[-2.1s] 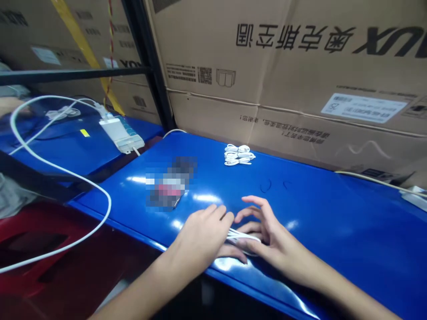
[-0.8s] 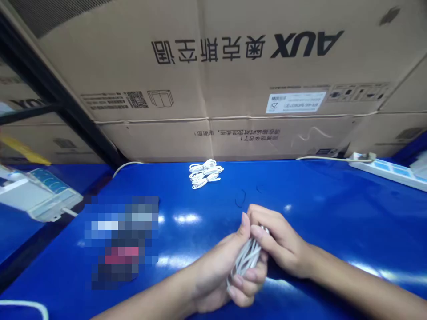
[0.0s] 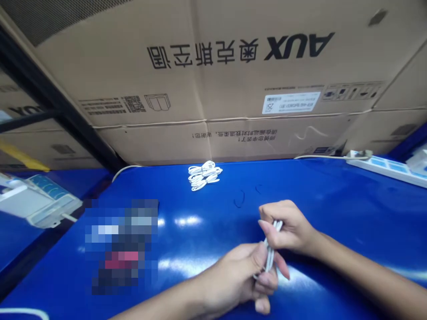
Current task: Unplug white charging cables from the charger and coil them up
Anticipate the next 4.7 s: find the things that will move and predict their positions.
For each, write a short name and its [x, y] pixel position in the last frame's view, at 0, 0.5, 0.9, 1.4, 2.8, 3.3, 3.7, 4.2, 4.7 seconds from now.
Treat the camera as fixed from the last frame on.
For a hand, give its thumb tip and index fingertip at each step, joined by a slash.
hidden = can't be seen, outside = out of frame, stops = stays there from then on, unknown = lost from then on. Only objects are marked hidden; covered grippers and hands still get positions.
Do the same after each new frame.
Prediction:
white charging cable: [269, 250] [264, 232] [252, 222] [240, 210] [263, 248] [261, 246] [255, 232] [251, 225] [250, 226]
black twist tie: [240, 201] [240, 204] [240, 207] [240, 212] [256, 240] [254, 241] [250, 228] [247, 222] [250, 222]
left hand: [275, 244]/[284, 276] [269, 235]/[267, 258] [257, 222]/[257, 241] [249, 209]/[249, 223] [257, 249]/[244, 266] [256, 248]/[241, 251] [249, 230]/[241, 240] [247, 220]/[242, 239] [253, 220]/[253, 240]
right hand: [257, 226]/[282, 238] [251, 194]/[242, 188] [247, 200]/[245, 204] [246, 207]/[245, 198] [252, 231]/[252, 236] [256, 232]/[252, 256] [251, 222]/[257, 237] [248, 216]/[245, 222] [249, 210]/[248, 224]

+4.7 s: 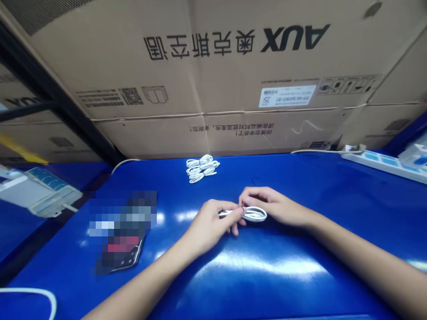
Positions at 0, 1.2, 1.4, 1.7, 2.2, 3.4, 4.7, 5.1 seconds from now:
white charging cable: [244, 213] [237, 206] [236, 205] [238, 205] [240, 208] [238, 207] [240, 211] [242, 208]
black twist tie: [243, 211] [236, 205] [236, 205] [237, 204] hidden [238, 207] hidden hidden
left hand: [246, 208]/[246, 227] [238, 206]/[235, 208] [236, 206]/[237, 210] [237, 204]/[236, 208] [240, 210]/[241, 213] [233, 211]/[234, 212] [237, 213]/[235, 214] [233, 209]/[235, 208]
right hand: [242, 199]/[241, 212] [239, 208]/[231, 203] [238, 208]/[232, 206] [239, 208]/[233, 206] [241, 214]/[234, 210] [241, 212]/[236, 209] [242, 216]/[242, 216] [240, 211]/[240, 209]

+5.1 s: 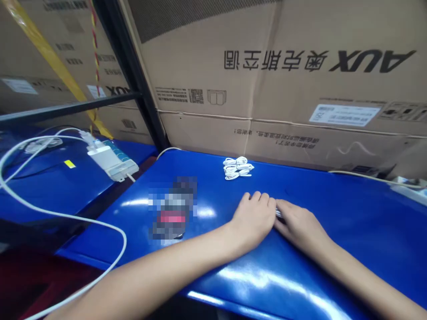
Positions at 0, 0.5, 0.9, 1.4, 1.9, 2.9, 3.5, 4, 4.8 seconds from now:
white charging cable: [277, 213] [273, 208] [269, 205] [265, 211] [268, 210] [271, 213] [273, 211] [266, 204] [272, 204]
left hand: [269, 212]/[269, 211] [252, 204]/[255, 203] [260, 205]/[260, 203] [257, 213]/[258, 211] [270, 216]/[261, 204] [271, 222]/[263, 210] [270, 211]/[266, 215] [270, 203]/[268, 212] [268, 194]/[272, 210]
right hand: [273, 215]/[272, 214] [260, 204]/[261, 206] [260, 206]/[260, 205] [264, 214]/[260, 209] [264, 218]/[258, 201] [267, 222]/[263, 206] [267, 218]/[264, 205] [264, 210]/[260, 199] [266, 207]/[263, 203]

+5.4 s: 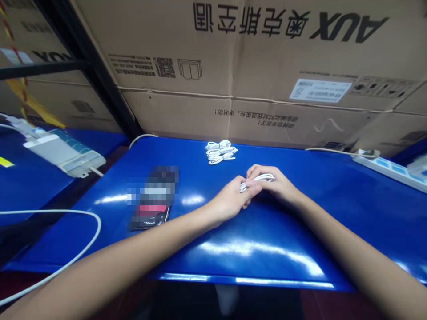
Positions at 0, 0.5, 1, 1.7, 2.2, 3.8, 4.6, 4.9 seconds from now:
white charging cable: [256, 181] [255, 183] [248, 184] [246, 187] [268, 157] stops
white charging cable: [222, 151] [222, 151] [222, 151] [222, 151] [222, 151] [239, 158] [239, 169] [238, 161]
black twist tie: hidden hidden hidden hidden hidden hidden [239, 168] [252, 159]
right hand: [249, 185]/[251, 187] [248, 188]/[249, 188] [250, 186]/[247, 185] [247, 192]/[249, 192] [271, 156]/[265, 155] [243, 166]/[240, 165] [242, 168]/[242, 172] [252, 158]/[250, 166]

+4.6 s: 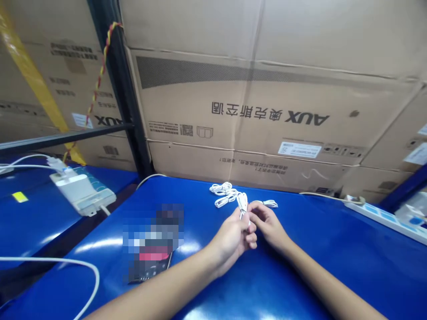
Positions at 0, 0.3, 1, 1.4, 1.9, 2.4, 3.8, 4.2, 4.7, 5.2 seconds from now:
white charging cable: [244, 212] [242, 205] [262, 227] [257, 224] [262, 227] [262, 218] [265, 222] [264, 227] [257, 234] [260, 233]
black twist tie: [244, 212] [255, 203] hidden hidden hidden hidden hidden hidden hidden hidden
left hand: [250, 214]/[254, 211] [248, 210]/[249, 199] [279, 248]/[264, 219] [268, 230]/[258, 215] [270, 237]/[259, 221] [267, 227]/[258, 219] [267, 224]/[247, 215] [266, 228]/[253, 225] [260, 232]/[247, 217] [260, 229]/[250, 224]
right hand: [247, 212]/[247, 216] [254, 202]/[253, 209] [273, 233]/[264, 233] [265, 219]/[260, 213] [261, 231]/[261, 233] [273, 225]/[270, 218] [266, 240]/[258, 224] [261, 254]/[264, 240] [264, 255]/[256, 243] [258, 249]/[262, 251]

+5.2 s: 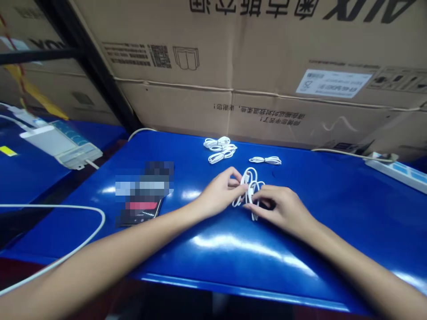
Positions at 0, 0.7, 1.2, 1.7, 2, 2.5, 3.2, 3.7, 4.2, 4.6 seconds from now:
white charging cable: [249, 191] [249, 191] [244, 223] [238, 232] [237, 230] [243, 238] [229, 220] [226, 230] [237, 238] [235, 236]
left hand: [251, 186]/[241, 181] [249, 184]/[247, 179] [233, 219]/[233, 220] [226, 234]/[229, 236] [233, 237]/[234, 251] [233, 231]/[236, 239] [228, 253]/[243, 249] [230, 253]/[243, 256] [235, 238]/[237, 241] [233, 246]/[244, 257]
right hand: [246, 205]/[251, 206] [252, 194]/[252, 199] [265, 229]/[264, 245] [243, 236]/[244, 260] [247, 245]/[239, 257] [251, 250]/[244, 257] [261, 267]/[244, 257] [250, 264]/[240, 265] [250, 254]/[248, 249] [245, 259]/[240, 257]

